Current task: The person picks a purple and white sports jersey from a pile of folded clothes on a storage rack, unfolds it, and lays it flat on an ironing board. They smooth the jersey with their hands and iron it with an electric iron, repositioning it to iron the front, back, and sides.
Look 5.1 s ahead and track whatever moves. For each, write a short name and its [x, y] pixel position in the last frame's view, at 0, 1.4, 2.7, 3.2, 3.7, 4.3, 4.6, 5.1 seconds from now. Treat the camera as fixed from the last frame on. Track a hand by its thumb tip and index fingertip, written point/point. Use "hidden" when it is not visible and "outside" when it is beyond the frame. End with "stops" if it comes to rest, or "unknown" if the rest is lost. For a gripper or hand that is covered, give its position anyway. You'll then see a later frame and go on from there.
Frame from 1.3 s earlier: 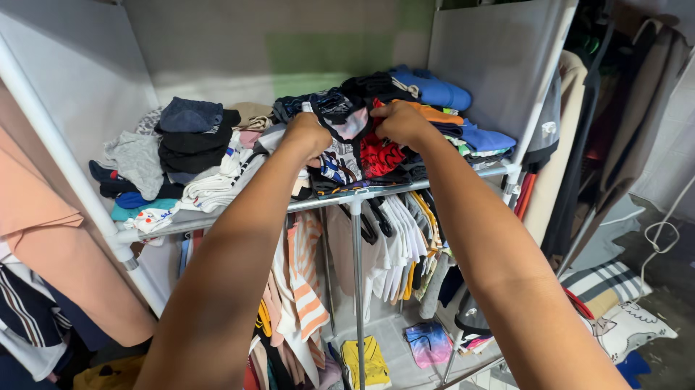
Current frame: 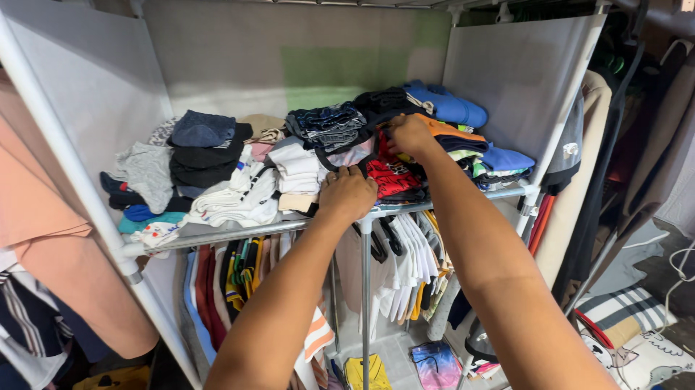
folded pink and navy patterned top: [345, 160] [329, 171] [347, 181] [347, 181] hidden hidden hidden hidden
left hand: [369, 179]/[350, 170] [375, 182]/[356, 165] [384, 218]/[363, 189] [407, 305]/[398, 261] outside unknown
right hand: [394, 130]/[387, 128] [362, 150]/[363, 146] [389, 205]/[389, 185] [455, 296]/[471, 253] outside unknown

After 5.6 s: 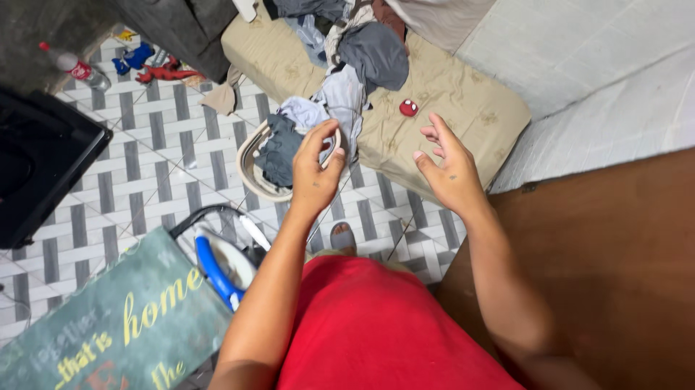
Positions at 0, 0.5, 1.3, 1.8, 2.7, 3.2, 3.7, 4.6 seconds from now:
purple and white sports jersey: [304, 113] [304, 113] [318, 101] [324, 54] [386, 64] [328, 198] [217, 314] [83, 323]
left hand: [340, 150]/[336, 122] [325, 74]/[318, 53] [330, 124]/[319, 111] [334, 122]/[327, 109] [404, 61]/[403, 53] [335, 206]/[308, 193] [203, 334]/[200, 323] [58, 326]/[46, 318]
right hand: [418, 152]/[435, 112] [376, 68]/[378, 40] [340, 118]/[339, 111] [352, 40]/[344, 40] [407, 89]/[389, 69] [338, 189]/[325, 196] [240, 303]/[202, 296] [82, 311]/[66, 292]

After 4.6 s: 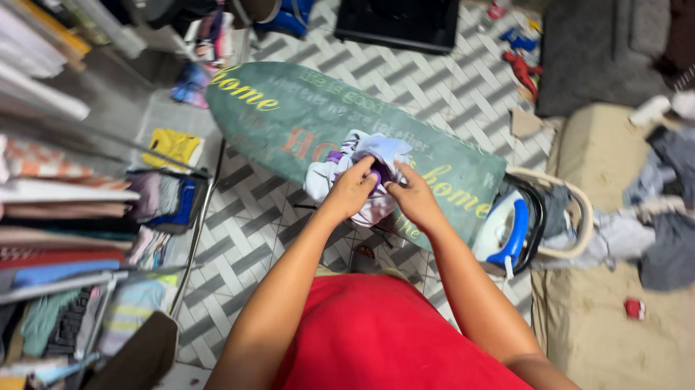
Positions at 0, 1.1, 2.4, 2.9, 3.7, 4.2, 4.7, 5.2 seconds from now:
purple and white sports jersey: [358, 175] [360, 172] [369, 172] [362, 175] [359, 261] [304, 297] [286, 299] [335, 256]
left hand: [374, 175]/[374, 159] [369, 182]/[366, 171] [366, 198]/[382, 173] [362, 198]/[385, 186] [302, 255]/[302, 250] [299, 255]/[298, 250] [287, 252]/[284, 256] [300, 276]/[305, 278]
right hand: [383, 181]/[391, 157] [381, 187]/[387, 173] [402, 199]/[393, 181] [409, 179]/[407, 171] [429, 261]/[428, 251] [337, 296]/[341, 298] [330, 273]/[329, 260] [366, 257]/[349, 273]

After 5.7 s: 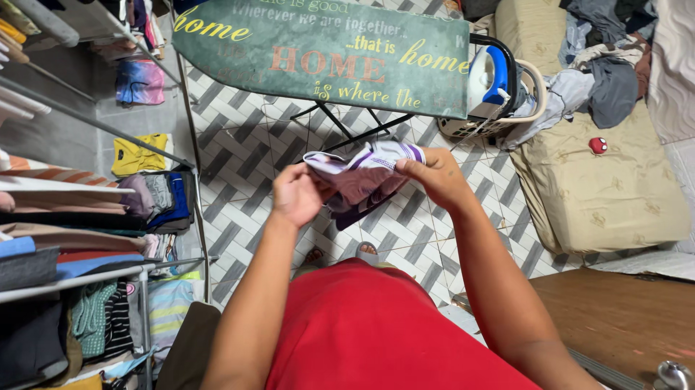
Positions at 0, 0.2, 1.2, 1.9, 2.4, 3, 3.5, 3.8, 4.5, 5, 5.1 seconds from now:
purple and white sports jersey: [364, 179] [360, 189] [330, 157] [350, 51] [346, 32] [354, 66] [348, 65] [346, 73] [343, 67] [341, 87] [341, 85]
left hand: [307, 162]/[327, 158] [308, 172]/[312, 165] [279, 143]/[276, 134] outside outside [288, 72]/[287, 78] [245, 41]/[249, 43] [255, 41]/[253, 51] [246, 62]/[239, 57] [319, 21]/[312, 27] [313, 13]/[307, 15]
right hand: [403, 166]/[394, 170] [415, 166]/[406, 167] [393, 144]/[401, 125] outside outside [417, 74]/[420, 78] [447, 73]/[452, 71] [433, 65]/[436, 62] [428, 76]/[433, 66] [379, 26]/[391, 34] [383, 25]/[392, 30]

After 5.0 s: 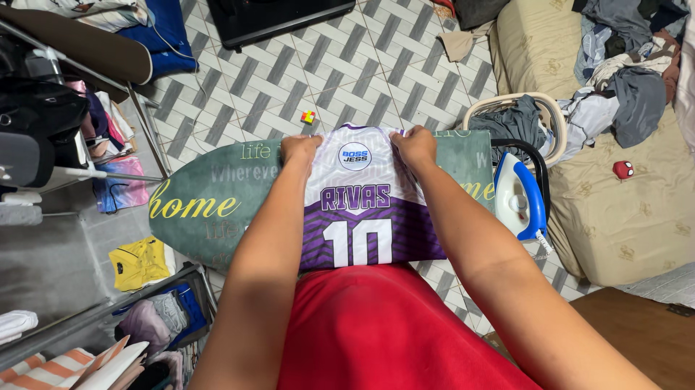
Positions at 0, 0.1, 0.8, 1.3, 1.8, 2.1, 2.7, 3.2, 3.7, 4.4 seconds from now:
purple and white sports jersey: [356, 202] [355, 199] [347, 200] [350, 202] [354, 204] [353, 206] [350, 240] stops
left hand: [321, 134]/[314, 139] [313, 126]/[306, 128] [310, 131]/[311, 120] [309, 136]/[313, 133] [322, 138]/[320, 134] [312, 136]/[313, 122] [297, 268]/[280, 239] [304, 270]/[291, 239] [298, 267]/[286, 239] [319, 208]/[307, 178]
right hand: [393, 136]/[407, 144] [397, 132]/[407, 136] [380, 133]/[387, 134] [387, 141]/[393, 136] [388, 126]/[386, 126] [390, 135]/[381, 121] [405, 255]/[417, 221] [382, 256]/[394, 224] [392, 249]/[401, 220] [374, 199]/[369, 163]

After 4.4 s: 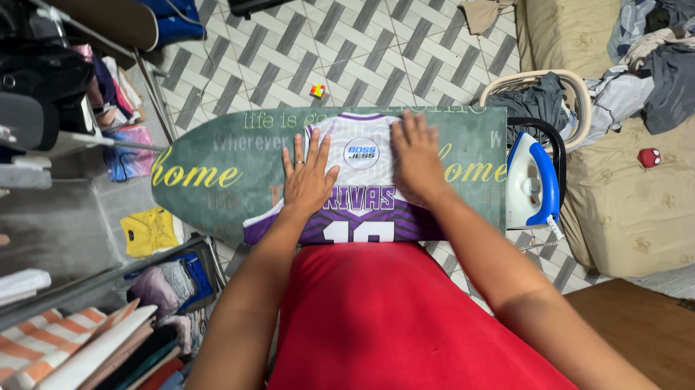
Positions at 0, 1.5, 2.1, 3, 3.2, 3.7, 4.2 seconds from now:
blue and white electric iron: [532, 182] [532, 182] [532, 182] [513, 145] [447, 173] [389, 128] [395, 128]
left hand: [337, 168]/[326, 136] [283, 219]/[266, 189] [436, 162]/[440, 118] [453, 136]/[470, 94] [357, 158]/[361, 129] [337, 193]/[330, 158] [335, 191]/[328, 155]
right hand: [394, 163]/[392, 124] [436, 221]/[452, 194] [460, 160]/[487, 132] [539, 146]/[561, 120] [458, 178]/[470, 133] [388, 123]/[397, 98] [400, 109]/[416, 91]

